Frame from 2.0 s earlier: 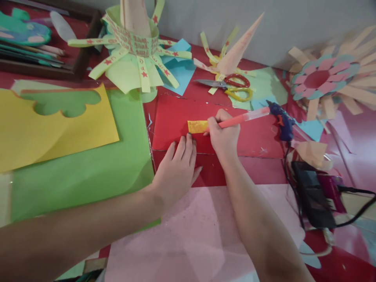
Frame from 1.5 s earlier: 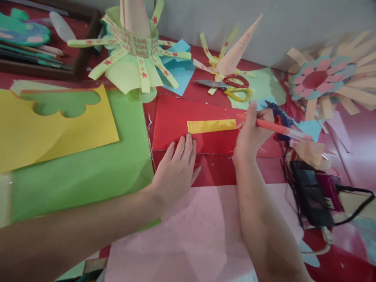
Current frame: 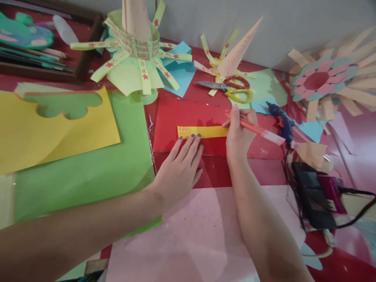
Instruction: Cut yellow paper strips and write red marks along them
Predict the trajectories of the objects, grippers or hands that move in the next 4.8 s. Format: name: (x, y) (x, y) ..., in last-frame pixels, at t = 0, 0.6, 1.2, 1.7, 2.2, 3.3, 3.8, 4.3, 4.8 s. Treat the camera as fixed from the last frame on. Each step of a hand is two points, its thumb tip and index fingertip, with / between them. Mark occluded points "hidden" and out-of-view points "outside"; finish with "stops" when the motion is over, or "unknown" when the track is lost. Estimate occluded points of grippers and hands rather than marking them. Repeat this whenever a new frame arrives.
red pen with clear cap: (254, 128) (243, 126) (229, 133) (231, 122) (228, 122) (232, 121) (228, 122) (229, 121) (234, 120)
right hand: (237, 105)/(235, 116) (220, 110)/(221, 114) (201, 112)/(210, 120) (201, 114)/(212, 128) (199, 116)/(209, 128) (205, 116)/(213, 128) (204, 115)/(213, 127) (204, 116)/(213, 127) (208, 113)/(217, 126)

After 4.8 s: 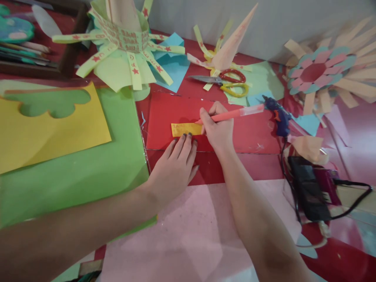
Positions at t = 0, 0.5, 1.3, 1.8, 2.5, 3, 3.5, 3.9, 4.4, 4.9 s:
red pen with clear cap: (229, 115) (228, 115) (228, 116) (229, 116) (231, 115) (231, 114) (250, 125) (232, 128) (225, 120) (225, 118)
right hand: (202, 109)/(212, 122) (200, 114)/(210, 124) (202, 111)/(212, 123) (204, 111)/(214, 122) (205, 114)/(216, 122) (206, 113)/(216, 122) (234, 101)/(229, 111) (202, 107)/(207, 118) (196, 112)/(206, 128) (197, 113)/(208, 127)

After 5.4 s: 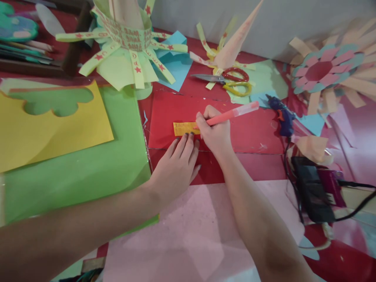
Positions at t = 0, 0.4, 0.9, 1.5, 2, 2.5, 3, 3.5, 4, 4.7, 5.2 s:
red pen with clear cap: (226, 116) (231, 115) (229, 117) (230, 116) (232, 113) (234, 114) (232, 115) (233, 113) (240, 114) stops
right hand: (199, 114)/(210, 126) (202, 114)/(213, 126) (202, 113)/(211, 126) (202, 114)/(213, 126) (204, 115)/(215, 125) (206, 114)/(216, 125) (207, 114)/(216, 125) (207, 114)/(217, 125) (212, 111)/(218, 124) (211, 115)/(219, 124) (212, 115)/(220, 126)

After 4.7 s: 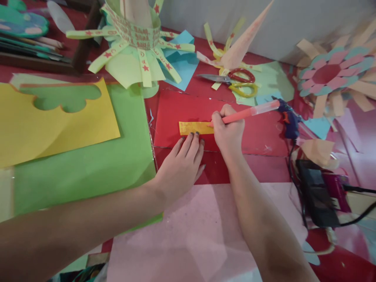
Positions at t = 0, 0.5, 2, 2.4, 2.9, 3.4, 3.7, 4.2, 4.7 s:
red pen with clear cap: (243, 114) (245, 113) (246, 112) (256, 119) (238, 118) (234, 125) (233, 122) stops
right hand: (216, 114)/(225, 124) (218, 115)/(225, 126) (218, 113)/(227, 124) (230, 100)/(224, 116) (208, 107)/(212, 124) (204, 113)/(217, 128) (203, 113)/(215, 127) stops

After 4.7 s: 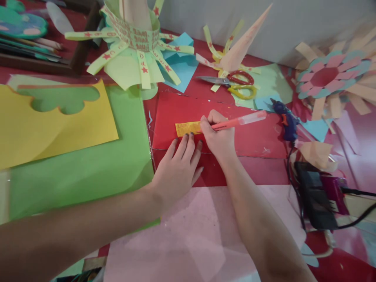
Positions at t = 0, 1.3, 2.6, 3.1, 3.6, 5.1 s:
red pen with clear cap: (233, 123) (236, 118) (238, 118) (238, 119) (239, 118) (242, 117)
right hand: (203, 118)/(215, 130) (207, 120)/(218, 129) (209, 119)/(219, 129) (210, 118)/(220, 129) (210, 117)/(221, 128) (213, 119)/(224, 128)

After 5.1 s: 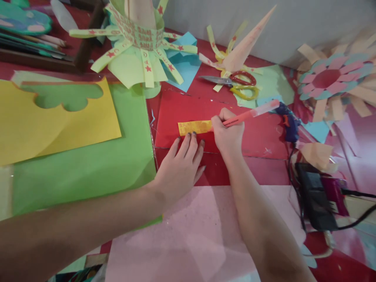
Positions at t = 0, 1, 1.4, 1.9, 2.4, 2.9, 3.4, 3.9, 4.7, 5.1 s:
red pen with clear cap: (244, 117) (271, 120) (249, 126) (229, 128) (228, 129) (227, 130) (225, 135) (228, 136) (240, 121) (234, 121)
yellow paper strip: (203, 126) (203, 126) (205, 126) (192, 127) (192, 127) (190, 121) (191, 123) (192, 129) stops
right hand: (216, 118)/(227, 128) (244, 103)/(244, 120) (236, 105)/(232, 104) (211, 118)/(214, 107) (210, 120)/(212, 112) (209, 120)/(210, 114) (209, 121)/(204, 120) (210, 123)/(206, 122) (206, 106)/(205, 114) (205, 111)/(216, 124)

